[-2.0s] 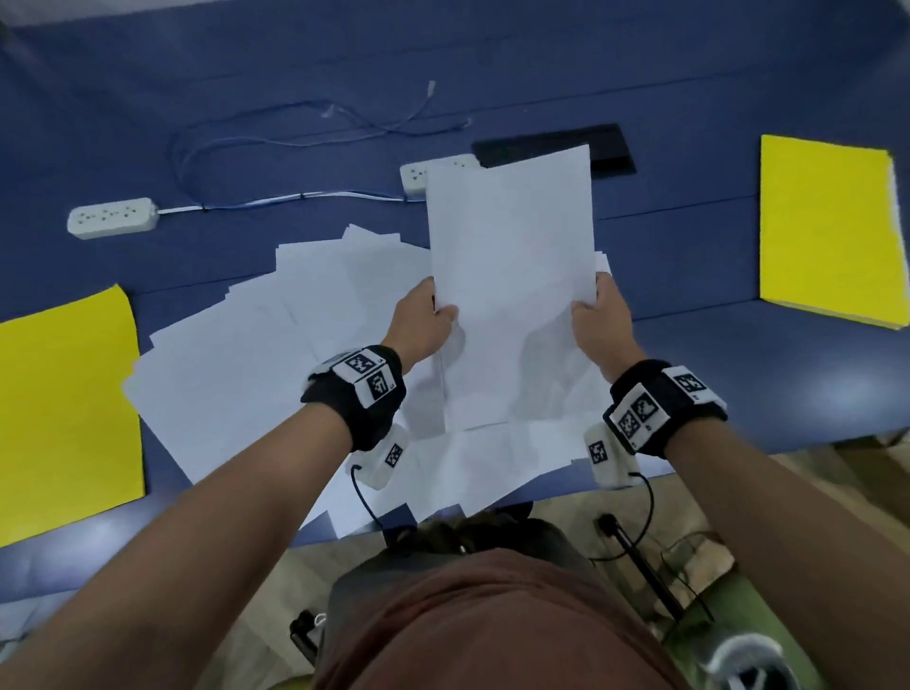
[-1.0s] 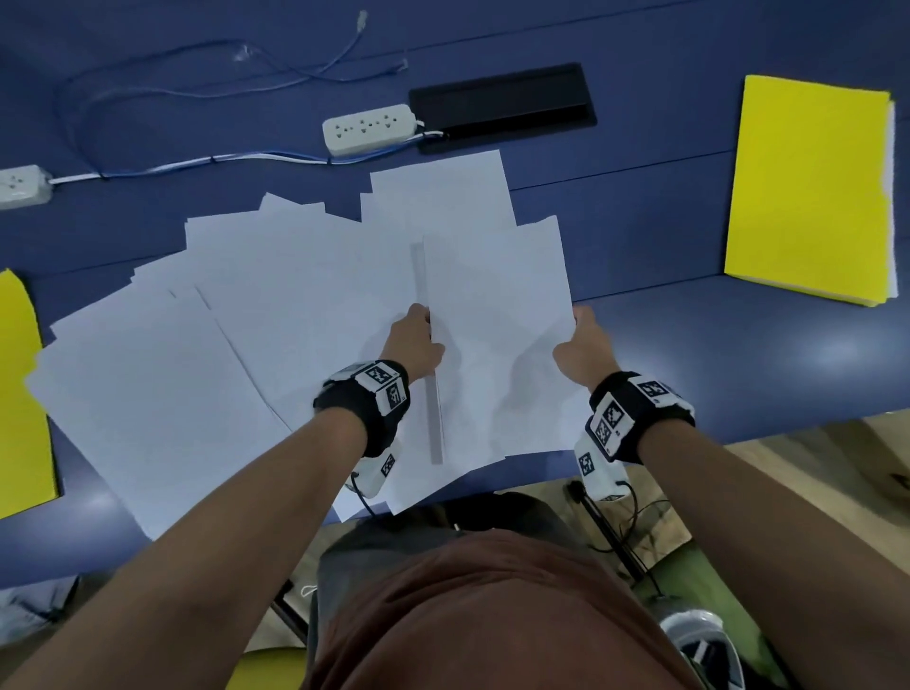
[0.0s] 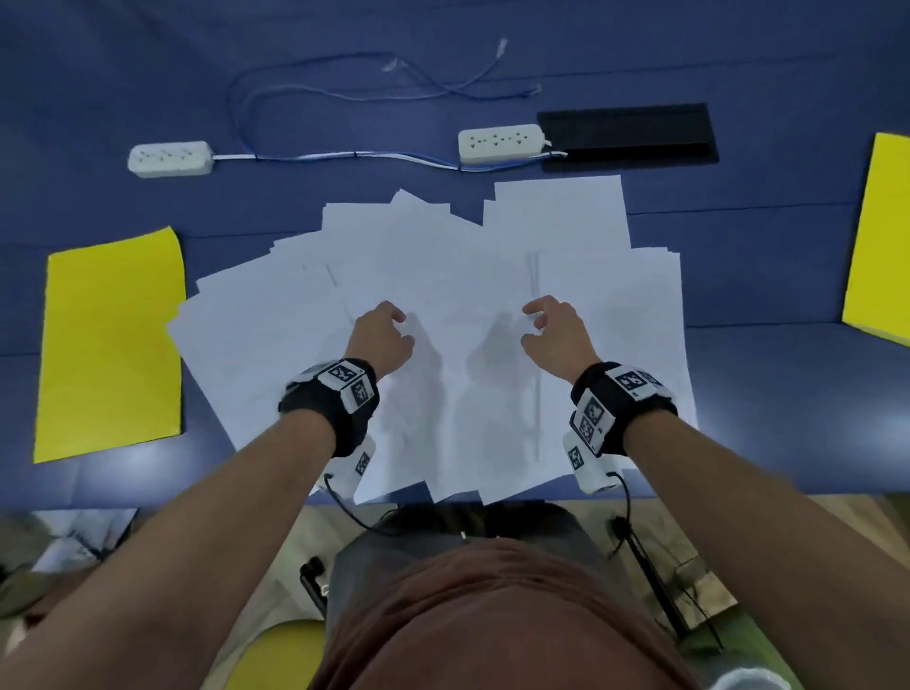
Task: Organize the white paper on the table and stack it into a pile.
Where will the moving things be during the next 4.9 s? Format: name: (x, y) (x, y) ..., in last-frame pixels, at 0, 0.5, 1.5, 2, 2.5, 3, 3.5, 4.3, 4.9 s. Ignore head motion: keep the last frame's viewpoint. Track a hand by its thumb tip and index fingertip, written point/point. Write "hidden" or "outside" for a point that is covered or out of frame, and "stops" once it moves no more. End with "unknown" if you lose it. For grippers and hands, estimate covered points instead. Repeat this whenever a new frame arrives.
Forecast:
bunch of white paper sheets: (282, 356) (282, 356) (304, 373) (323, 262) (380, 276) (399, 256) (404, 258) (423, 245) (563, 302)
left hand: (409, 336)/(401, 321) (266, 381)/(249, 366) (246, 392)/(236, 382) (248, 319)/(251, 287) (301, 318)/(308, 288) (333, 304)/(339, 280) (344, 305)/(349, 283) (352, 296)/(361, 276) (483, 314)/(476, 320)
right hand: (530, 337)/(527, 313) (386, 362)/(390, 340) (382, 379)/(384, 369) (409, 323)/(401, 282) (450, 307)/(454, 278) (466, 302)/(470, 268) (463, 303)/(471, 275) (489, 291)/(494, 269) (630, 324)/(629, 308)

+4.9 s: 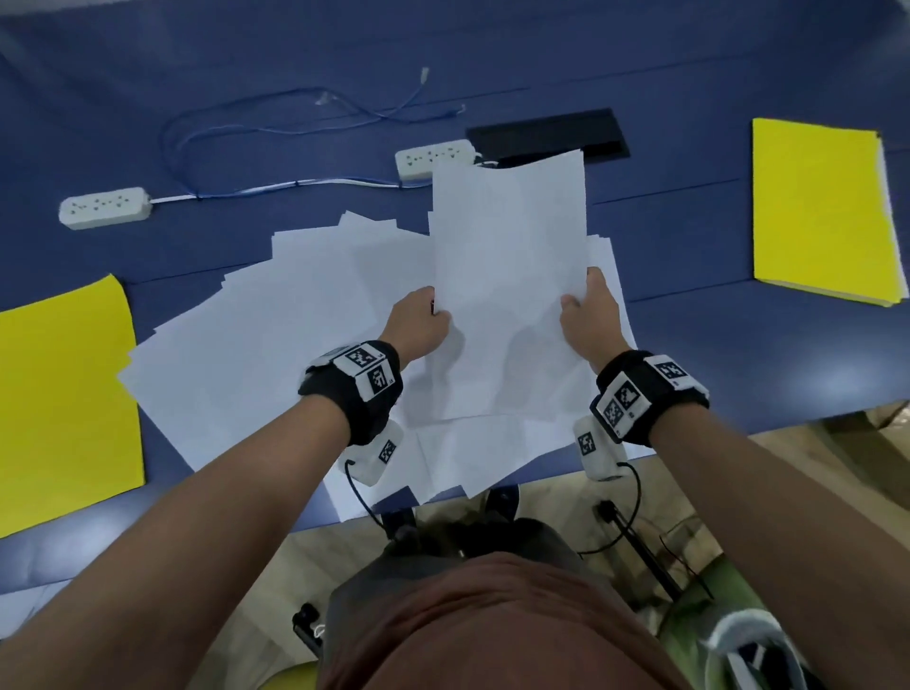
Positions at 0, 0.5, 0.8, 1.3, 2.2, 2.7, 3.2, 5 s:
bunch of white paper sheets: (512, 289) (557, 332) (564, 329) stops
bunch of white paper sheets: (242, 363) (242, 363) (242, 363) (242, 363) (242, 363) (242, 363) (243, 390) (289, 263)
left hand: (441, 311)/(435, 317) (495, 347)/(496, 336) (503, 344)/(505, 335) (490, 340)/(485, 324) (247, 412)/(242, 398) (214, 421)/(157, 429) (224, 405)/(181, 417) (172, 317)/(171, 298)
right hand: (575, 301)/(572, 287) (620, 327)/(619, 301) (627, 326)/(620, 299) (619, 331)/(632, 291) (366, 366)/(366, 349) (286, 390)/(288, 368) (283, 393)/(285, 372) (310, 324)/(359, 272)

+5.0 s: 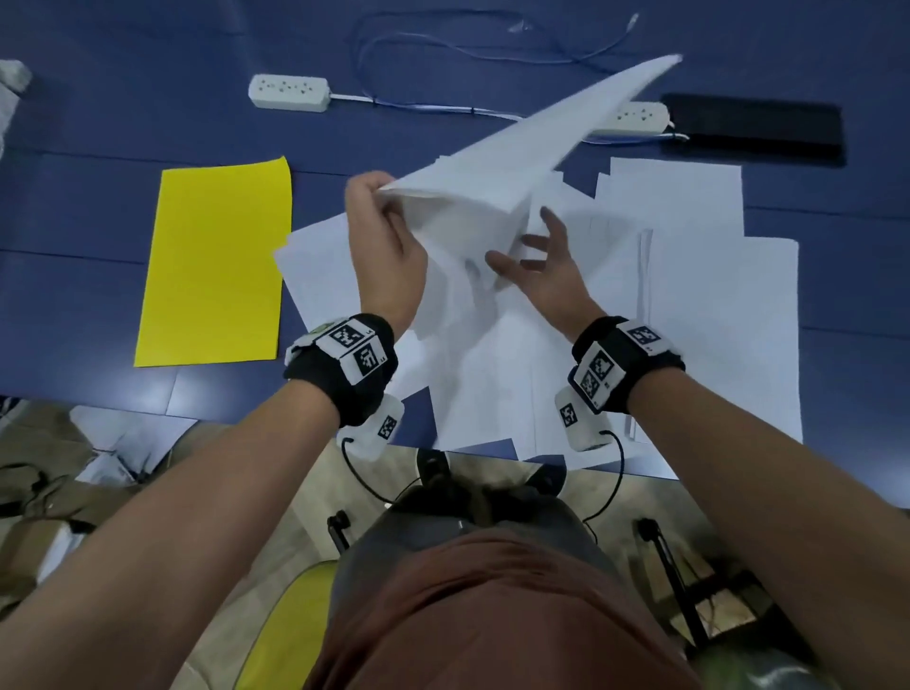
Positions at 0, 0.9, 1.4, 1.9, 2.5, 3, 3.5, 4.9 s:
bunch of white paper sheets: (491, 185) (565, 164) (562, 219) (571, 190) (571, 199) (567, 197) (589, 168) (710, 340)
left hand: (386, 207)/(390, 188) (507, 217)/(496, 247) (507, 258)/(504, 258) (504, 239)/(499, 236) (507, 252)/(505, 248) (494, 245)/(496, 241) (504, 223)/(511, 210) (669, 329)/(662, 305)
right hand: (492, 253)/(543, 214) (620, 226)/(616, 246) (602, 261)/(599, 261) (633, 246)/(628, 237) (633, 264)/(624, 247) (633, 272)/(626, 255) (664, 260)/(651, 247) (792, 375)/(789, 348)

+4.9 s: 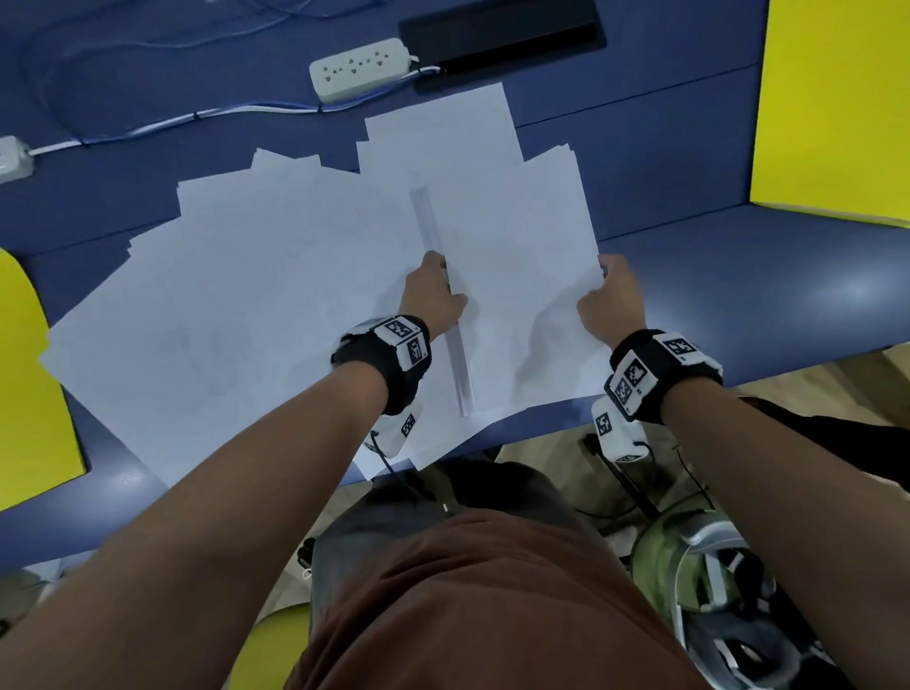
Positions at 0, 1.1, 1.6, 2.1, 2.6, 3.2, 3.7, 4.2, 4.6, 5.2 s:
bunch of white paper sheets: (178, 349) (178, 349) (178, 349) (183, 368) (185, 365) (19, 286) outside (205, 221) (230, 218) (235, 225)
left hand: (460, 298)/(450, 274) (212, 352)/(202, 337) (126, 410)/(91, 407) (142, 385)/(96, 407) (146, 390)/(107, 393) outside outside (105, 303)/(92, 269) (137, 293)/(148, 267) (158, 302)/(164, 283)
right hand: (592, 300)/(589, 270) (342, 325)/(335, 297) (237, 368)/(231, 347) (227, 372)/(222, 351) (247, 368)/(243, 347) (218, 345)/(221, 322) (144, 296)/(199, 224) (261, 258)/(290, 232) (280, 245)/(295, 190) (318, 264)/(313, 229)

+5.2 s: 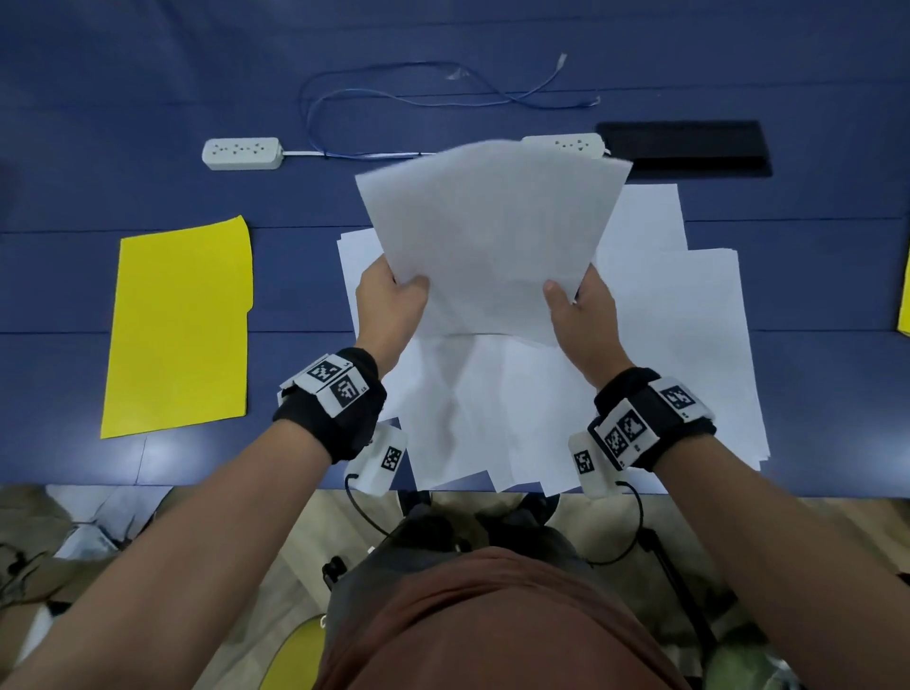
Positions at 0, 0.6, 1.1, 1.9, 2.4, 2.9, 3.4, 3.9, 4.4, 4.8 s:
bunch of white paper sheets: (491, 239) (550, 195) (669, 304) (680, 348) stops
bunch of white paper sheets: hidden hidden (442, 304) (442, 304) (442, 304) (442, 304) (442, 304) (431, 304) (389, 256) (325, 196)
left hand: (420, 282)/(427, 269) (470, 242)/(482, 217) (607, 302)/(591, 301) (629, 346)/(609, 310) (579, 328)/(553, 305) (425, 340)/(406, 323) (387, 344)/(350, 339) (368, 334)/(363, 339) (302, 304)/(310, 315) (249, 285)/(258, 284)
right hand: (552, 284)/(552, 257) (616, 257)/(614, 232) (743, 334)/(744, 310) (742, 375)/(745, 344) (695, 347)/(699, 314) (549, 348)/(548, 324) (455, 357)/(456, 334) (454, 357)/(455, 335) (464, 355)/(462, 337) (469, 354)/(466, 335)

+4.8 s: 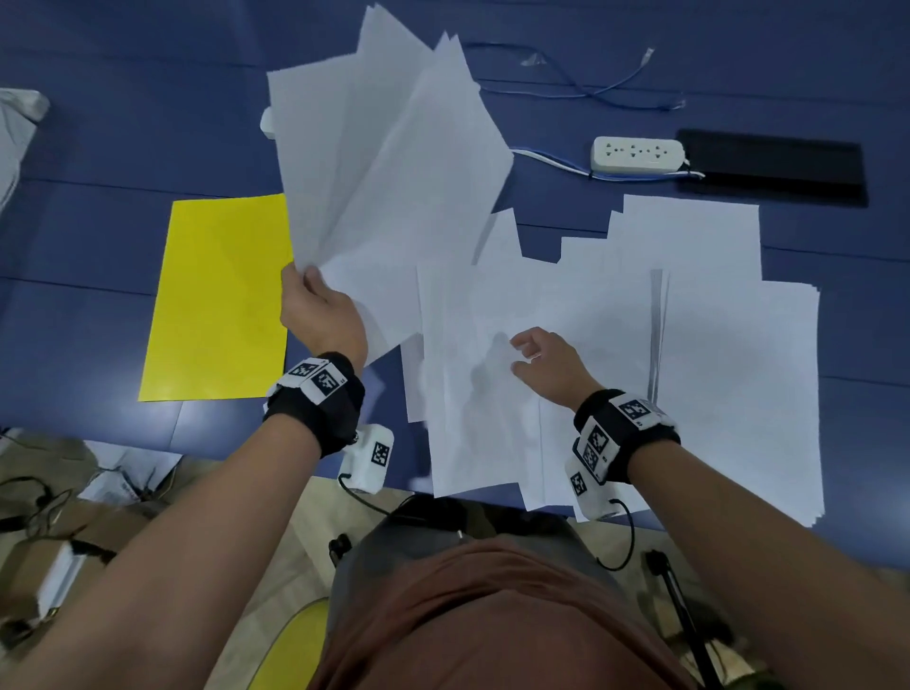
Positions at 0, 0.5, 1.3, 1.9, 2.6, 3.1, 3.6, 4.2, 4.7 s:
bunch of white paper sheets: (391, 185) (422, 163) (513, 362) (532, 335) (555, 235) (614, 191) (744, 356) (739, 388) (741, 389)
left hand: (304, 271)/(312, 269) (328, 265)/(341, 270) (424, 396)/(405, 379) (486, 330)/(462, 307) (464, 259)/(455, 284) (522, 236)/(523, 231) (671, 341)/(664, 344) (683, 378)/(667, 345) (542, 347)/(530, 335)
right hand: (517, 364)/(514, 344) (536, 310)/(527, 325) (577, 362)/(580, 371) (584, 330)/(583, 323) (610, 270)/(606, 268) (679, 256)/(679, 240) (816, 383)/(819, 362) (810, 414)/(821, 380) (704, 373)/(708, 351)

